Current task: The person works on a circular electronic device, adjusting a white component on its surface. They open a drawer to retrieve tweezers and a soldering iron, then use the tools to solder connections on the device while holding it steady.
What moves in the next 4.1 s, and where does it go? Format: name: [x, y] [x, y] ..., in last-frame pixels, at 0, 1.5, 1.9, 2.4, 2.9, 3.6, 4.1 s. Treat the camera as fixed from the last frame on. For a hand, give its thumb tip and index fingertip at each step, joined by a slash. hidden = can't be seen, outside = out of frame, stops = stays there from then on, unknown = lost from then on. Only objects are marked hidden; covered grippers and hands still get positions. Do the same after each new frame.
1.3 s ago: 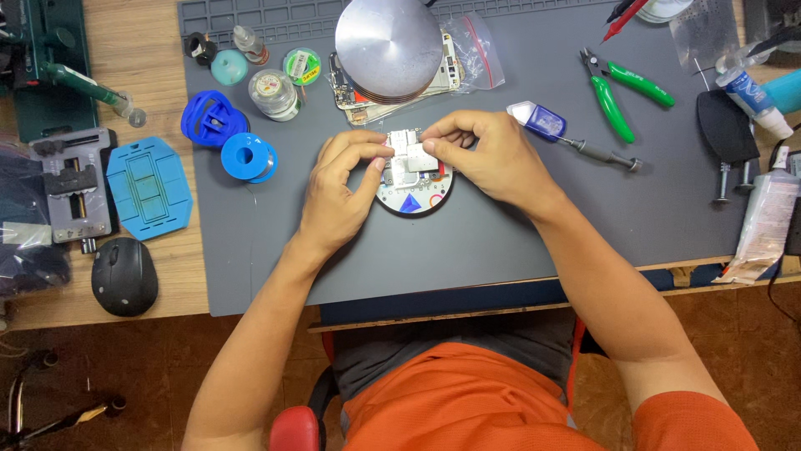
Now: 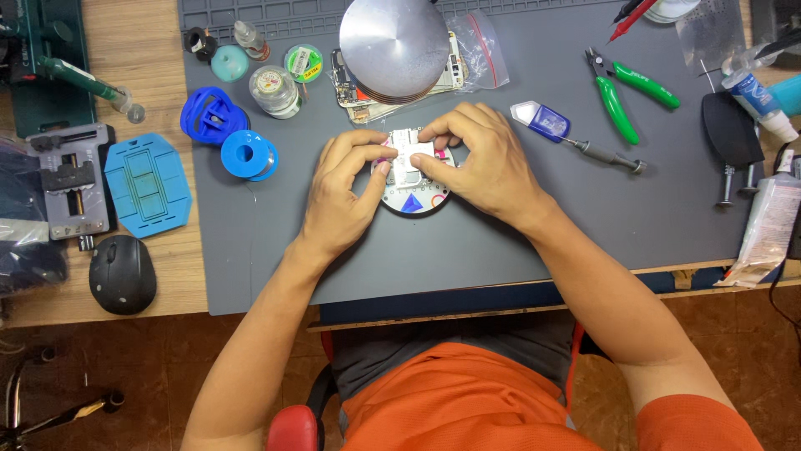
left hand: [385, 163]/[395, 153] [424, 217]/[379, 153] [359, 161]/[346, 188] [351, 159]/[334, 191] [369, 167]/[351, 196] [328, 238]/[314, 267] [208, 312]/[197, 318]
right hand: [416, 158]/[422, 138] [431, 223]/[450, 134] [435, 231]/[458, 140] [431, 218]/[459, 138] [441, 226]/[459, 148] [449, 205]/[455, 145] [456, 179]/[457, 138]

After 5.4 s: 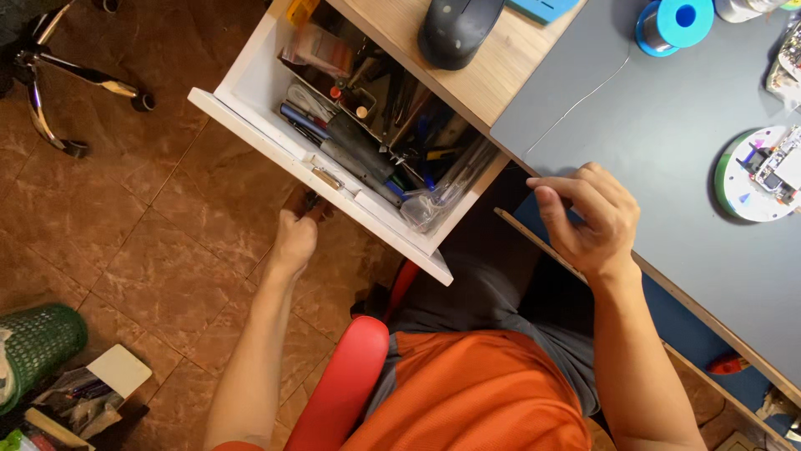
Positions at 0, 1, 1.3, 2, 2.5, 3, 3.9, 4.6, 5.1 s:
white tool drawer: [350, 138] [354, 148] [354, 148] [354, 148] [348, 144] [369, 140] hidden hidden hidden
metal tweezers: hidden hidden hidden hidden [348, 52] [278, 116] [664, 104] [728, 96] [763, 108]
left hand: [312, 223]/[316, 219] [360, 97]/[334, 66] [364, 63]/[343, 58] [382, 49]/[371, 32] [341, 61]/[344, 49] [206, 103]/[238, 80] [664, 80]/[649, 66] [725, 97]/[732, 65] [761, 108]/[768, 90]
right hand: [540, 186]/[531, 184] [536, 175]/[528, 182] [535, 175]/[528, 182] [408, 234]/[404, 214] [416, 228]/[409, 216] [419, 245]/[417, 229] [778, 223]/[787, 203] outside outside

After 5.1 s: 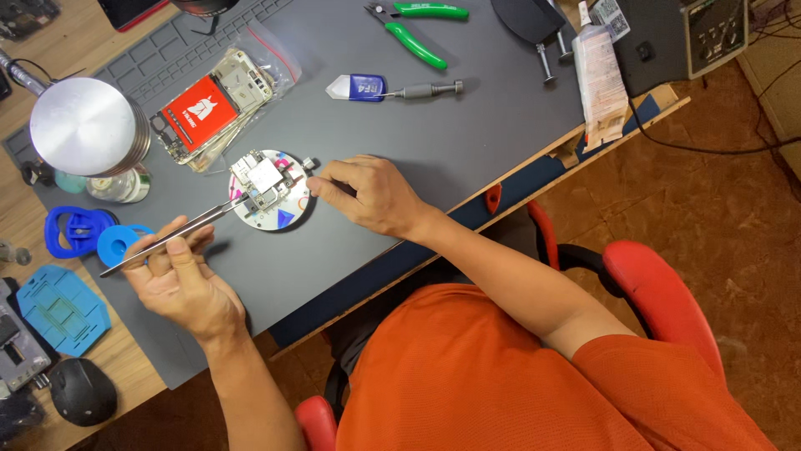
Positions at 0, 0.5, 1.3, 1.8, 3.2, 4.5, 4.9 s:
metal tweezers: [175, 234] [187, 253] [324, 161] [440, 110] [445, 121] [380, 178] [376, 176]
wide blue-lined wooden drawer: [457, 228] [457, 228] [457, 228] [506, 212] [515, 264] [490, 254] [494, 258]
left hand: [173, 238]/[154, 240] [194, 251]/[177, 251] [336, 182]/[333, 158] [458, 146]/[477, 126] [462, 148]/[469, 130] [397, 182]/[401, 157] [396, 187]/[400, 163]
right hand: [313, 185]/[335, 195] [308, 189]/[325, 203] [451, 125]/[459, 88] [506, 188]/[504, 195] [601, 244]/[603, 246] [494, 341]/[476, 317] [503, 340]/[506, 347]

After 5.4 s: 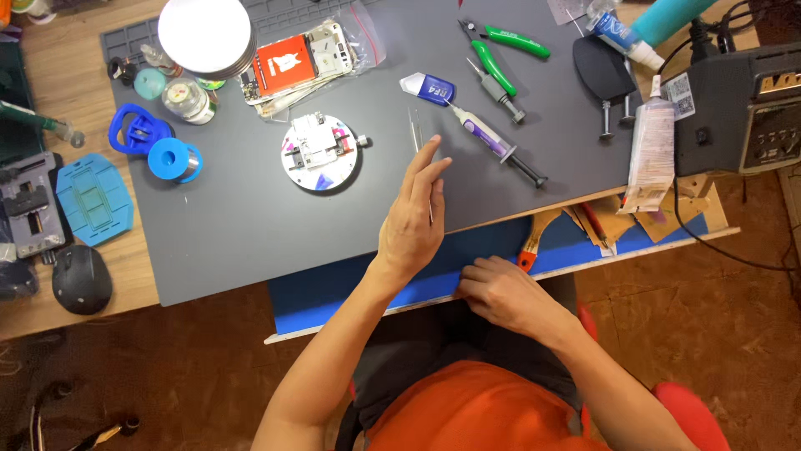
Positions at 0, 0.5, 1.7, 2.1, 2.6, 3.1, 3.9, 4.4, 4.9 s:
metal tweezers: [421, 160] [426, 158] [436, 161] [437, 160] [205, 152] [218, 102] [223, 120] stops
wide blue-lined wooden drawer: [482, 254] [371, 220] stops
purple flux syringe with black plunger: [494, 144] [494, 144] [518, 107] [530, 105] [431, 130] [415, 116] [360, 91] [359, 103] [360, 105]
left hand: [437, 185]/[450, 162] [439, 185]/[452, 162] [436, 197]/[460, 172] [429, 201]/[461, 176] [181, 143]/[205, 140] [228, 102]/[226, 92] [236, 125]/[238, 113] stops
right hand: [465, 302]/[469, 296] [484, 217]/[486, 217] [544, 127]/[536, 122] [531, 129]/[549, 114] [437, 149]/[439, 125] [412, 117]/[439, 72] [395, 26]/[372, 101] [374, 47]/[370, 109] [376, 50]/[369, 111]

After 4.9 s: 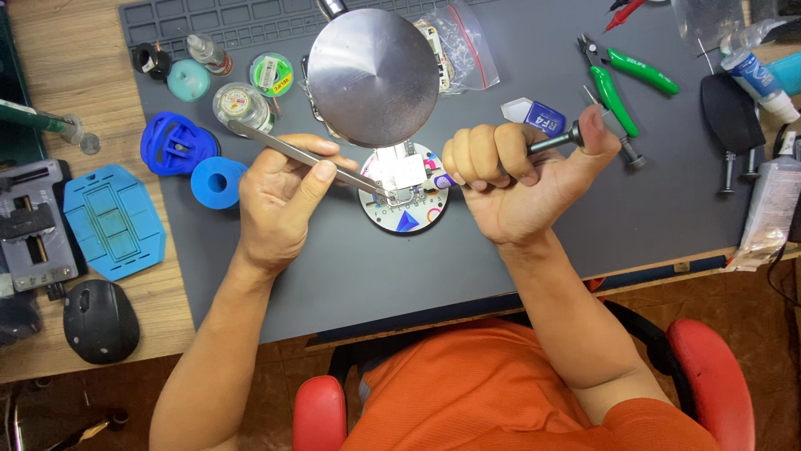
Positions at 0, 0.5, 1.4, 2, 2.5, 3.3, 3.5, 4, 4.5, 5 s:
purple flux syringe with black plunger: [501, 159] [501, 159] [502, 163] [496, 203] [488, 208] [488, 207] [488, 206] [505, 173] [510, 156] [505, 160]
right hand: [591, 119]/[527, 175] [594, 116]/[530, 174] [589, 122]/[530, 181] [591, 195]/[525, 224] [588, 204]/[520, 237] [578, 202]/[517, 232] [579, 202]/[517, 234] [612, 132]/[531, 192] [607, 113]/[536, 172] [592, 114]/[530, 176]

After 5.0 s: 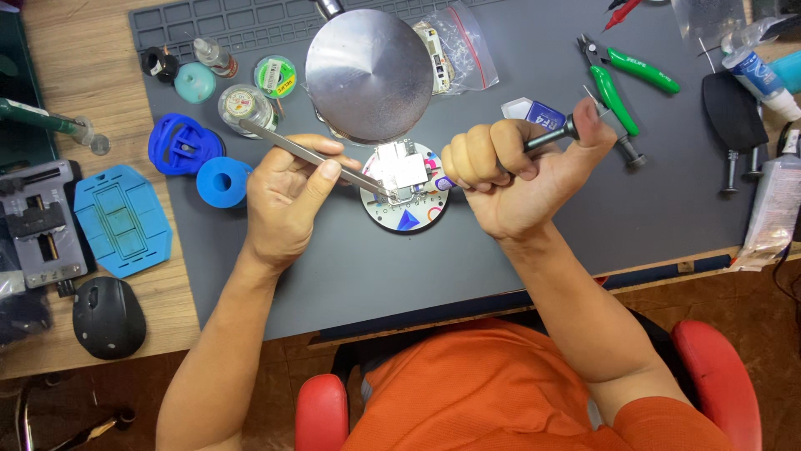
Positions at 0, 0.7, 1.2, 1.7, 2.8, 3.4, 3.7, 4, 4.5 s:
purple flux syringe with black plunger: [501, 157] [498, 161] [496, 163] [498, 169] [496, 164] [496, 171] [496, 174] [489, 187] [477, 192]
right hand: [584, 110]/[526, 172] [580, 116]/[525, 175] [575, 120]/[522, 176] [579, 123]/[525, 181] [579, 123]/[522, 179] [579, 129]/[522, 186] [579, 136]/[524, 186] [571, 160]/[514, 203] [551, 165]/[505, 205]

